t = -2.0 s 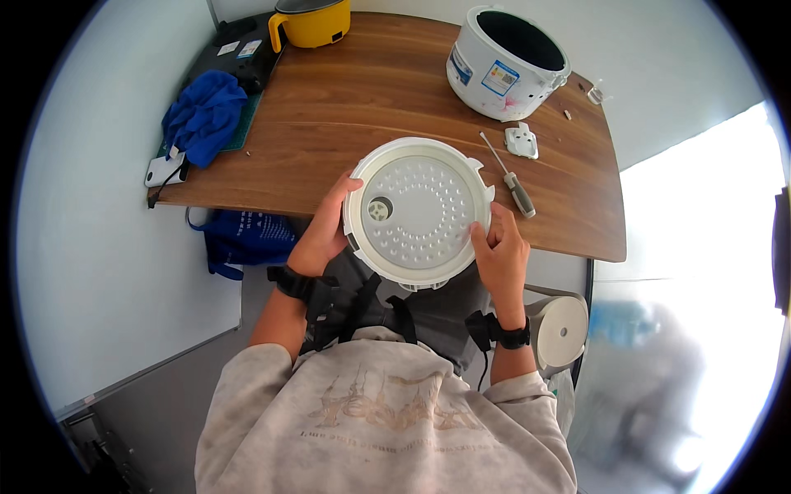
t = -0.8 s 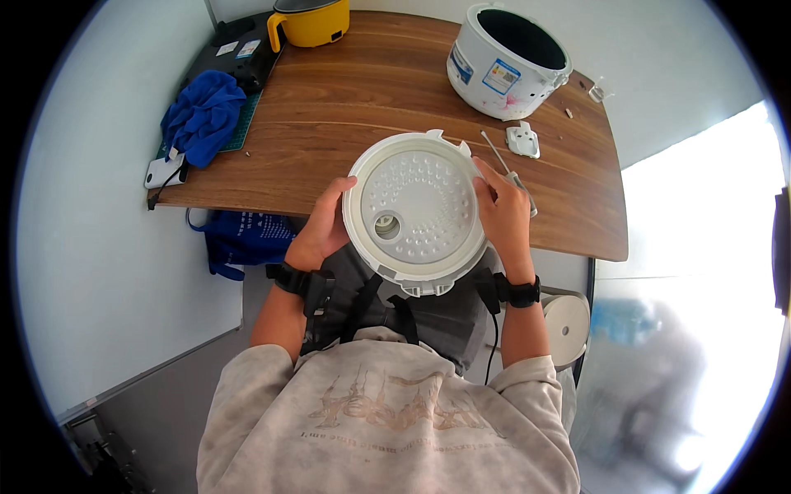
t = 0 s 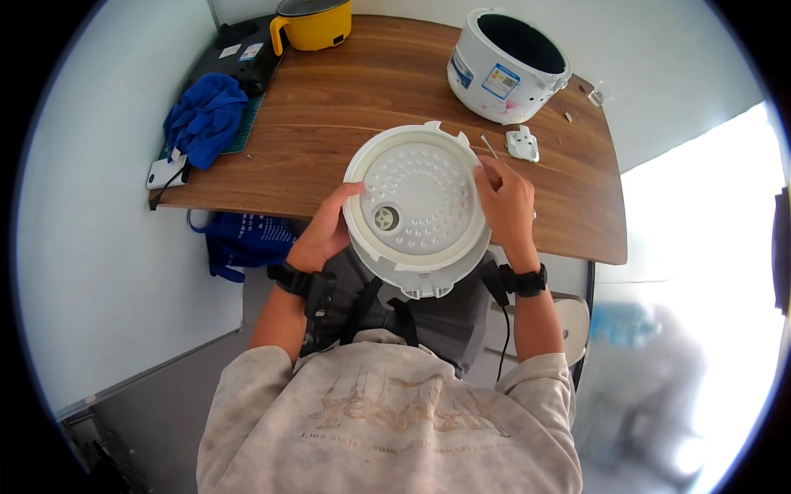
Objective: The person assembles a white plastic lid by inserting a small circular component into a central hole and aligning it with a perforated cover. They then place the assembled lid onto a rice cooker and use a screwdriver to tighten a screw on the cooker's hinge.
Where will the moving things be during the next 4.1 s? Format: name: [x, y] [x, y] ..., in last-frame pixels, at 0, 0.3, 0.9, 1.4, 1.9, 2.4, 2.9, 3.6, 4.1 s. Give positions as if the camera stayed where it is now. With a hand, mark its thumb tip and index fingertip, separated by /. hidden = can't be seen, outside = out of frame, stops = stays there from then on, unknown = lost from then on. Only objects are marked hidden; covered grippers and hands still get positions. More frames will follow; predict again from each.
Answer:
round dimpled metal inner lid with white rim: [417, 198] [420, 196] [419, 218] [426, 221] [428, 226] [432, 220] [421, 217] [424, 212] [438, 207]
left hand: [360, 184]/[379, 179] [357, 183]/[376, 170] [362, 174]/[380, 166] [354, 171]/[382, 171] [360, 174]/[383, 173] [357, 171]/[384, 170] [353, 170]/[377, 159] [371, 179]/[379, 165] [360, 164]/[385, 160]
right hand: [479, 172]/[482, 159] [487, 195]/[492, 191] [469, 185]/[478, 163] [483, 188]/[490, 179] [487, 193]/[496, 194] [497, 229]/[495, 237] [480, 240]/[485, 246] [466, 253]/[479, 257] [505, 228]/[517, 207]

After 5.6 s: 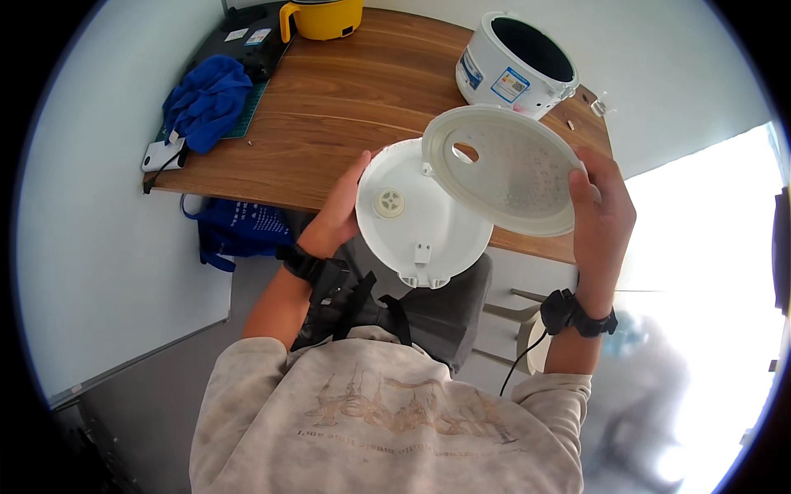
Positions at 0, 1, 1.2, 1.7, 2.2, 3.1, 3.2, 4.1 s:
round dimpled metal inner lid with white rim: [507, 170] [436, 210] [436, 211] [442, 201] [433, 207] [437, 188] stops
white plastic outer lid: [423, 212] [429, 209] [428, 210] [429, 211] [428, 212] [433, 196] stops
left hand: [369, 152]/[401, 151] [372, 155]/[396, 151] [373, 154]/[396, 152] [372, 153]/[401, 152] [369, 152]/[398, 151] [369, 133]/[383, 145] [367, 133]/[384, 145] [382, 138]/[391, 141]
right hand: [574, 170]/[571, 147] [424, 279]/[423, 240] [419, 274]/[419, 245] [437, 263]/[432, 247] [448, 251]/[463, 217] [487, 187]/[501, 168] [485, 187]/[496, 169] [489, 182]/[494, 170]

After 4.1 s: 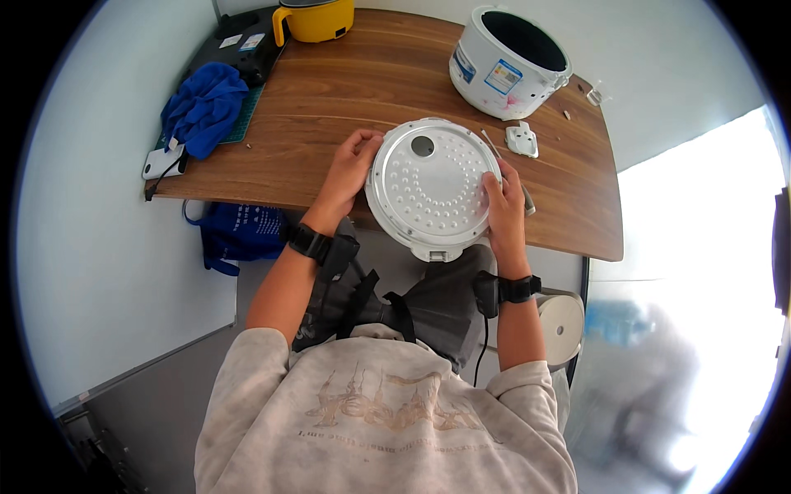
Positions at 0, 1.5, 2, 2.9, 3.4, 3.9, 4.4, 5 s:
round dimpled metal inner lid with white rim: [436, 183] [320, 86] [320, 73] [304, 78] stops
white plastic outer lid: [431, 193] [321, 101] [320, 88] [311, 90] stops
white rice cooker body: [508, 63] [508, 63] [508, 63] [508, 63] [508, 63] [508, 65] [480, 66] [457, 79]
grey-handled screwdriver: [513, 179] [513, 179] [513, 179] [524, 167] [527, 168] [525, 166] [522, 173] [515, 179]
left hand: [378, 135]/[387, 137] [283, 95]/[292, 94] [283, 75]/[290, 83] [265, 85]/[254, 86] [301, 45]/[290, 32] [518, 73]/[528, 55] [467, 64]/[483, 58] [445, 102]/[459, 88]
right hand: [487, 174]/[491, 162] [503, 187]/[504, 175] [526, 201]/[536, 192] [521, 197]/[539, 178] [517, 195]/[537, 176] [517, 191]/[530, 176] [522, 198]/[525, 181] [531, 205]/[532, 186]

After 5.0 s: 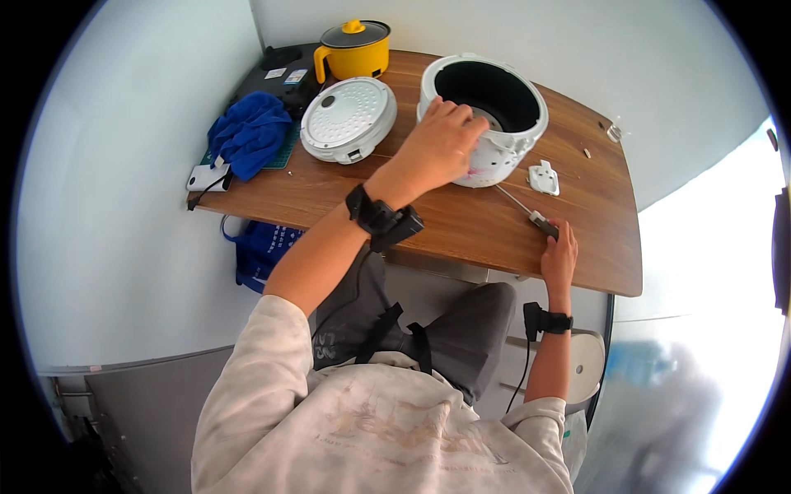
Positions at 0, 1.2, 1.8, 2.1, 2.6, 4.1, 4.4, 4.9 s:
small white plastic hinge cover: [544, 178] [548, 180] [557, 180] [520, 214] [509, 216] [512, 175] [517, 165] [513, 166]
grey-handled screwdriver: [534, 216] [559, 219] stops
left hand: [468, 144]/[481, 130] [485, 171]/[485, 131] [492, 171]/[488, 132] [493, 159]/[486, 132] [490, 158]/[484, 134] [484, 171]/[483, 134] [483, 169]/[484, 132] [471, 170]/[479, 130]
right hand: [552, 242]/[552, 223] [551, 183]/[555, 168] [566, 183]/[573, 187] [542, 221]/[542, 221] [526, 229]/[528, 216] [529, 182]/[531, 175] [524, 173]/[540, 157] [489, 173]/[537, 154]

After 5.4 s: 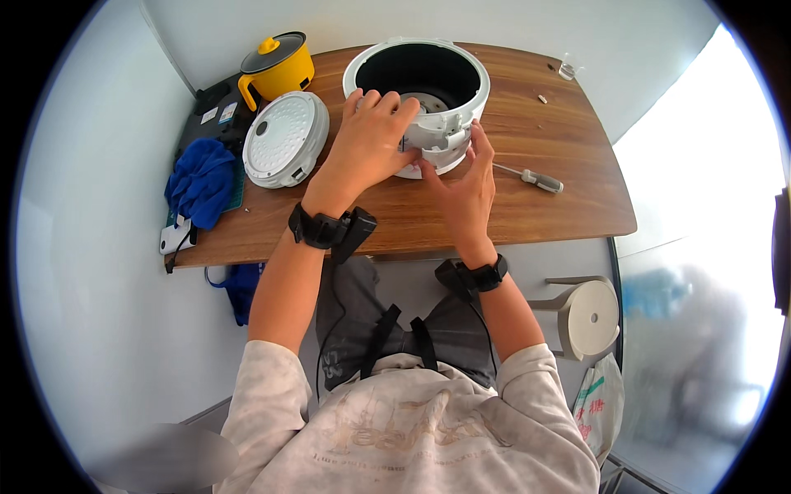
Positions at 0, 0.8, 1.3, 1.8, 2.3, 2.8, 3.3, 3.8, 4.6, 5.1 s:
left hand: [410, 148]/[415, 111] [409, 148]/[414, 111] [411, 150]/[415, 110] [415, 151]/[420, 112] [431, 153]/[416, 111] [422, 151]/[417, 114] [423, 153]/[410, 119] [422, 161]/[407, 117] [407, 162]/[409, 124] [407, 151]/[408, 125]
right hand: [425, 162]/[475, 123] [422, 158]/[468, 131] [424, 151]/[466, 126] [428, 146]/[461, 114] [445, 144]/[458, 115] [441, 145]/[453, 117] [451, 140]/[451, 114] [456, 144]/[453, 113] [455, 150]/[448, 117] [468, 136]/[450, 114]

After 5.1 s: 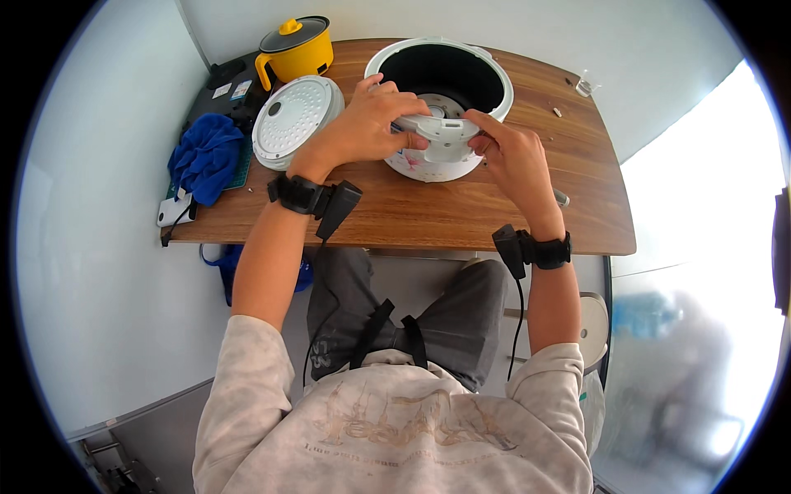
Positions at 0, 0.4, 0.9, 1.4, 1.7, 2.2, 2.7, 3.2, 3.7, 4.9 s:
small white plastic hinge cover: [445, 138] [446, 137] [458, 139] [459, 140] [461, 139] [462, 132] stops
small metal screw: hidden hidden [496, 150] [497, 153] [497, 152] [463, 146] stops
left hand: [420, 148]/[423, 122] [428, 146]/[430, 118] [450, 146]/[447, 126] [439, 152]/[448, 122] [440, 152]/[447, 121] [454, 152]/[454, 120] stops
right hand: [483, 140]/[467, 116] [481, 142]/[469, 117] [512, 144]/[509, 142] [504, 152]/[501, 150] [501, 157]/[502, 154] [464, 153]/[478, 152] [464, 149]/[477, 153] [464, 148]/[475, 149] [463, 153]/[472, 147] [482, 145]/[468, 161]

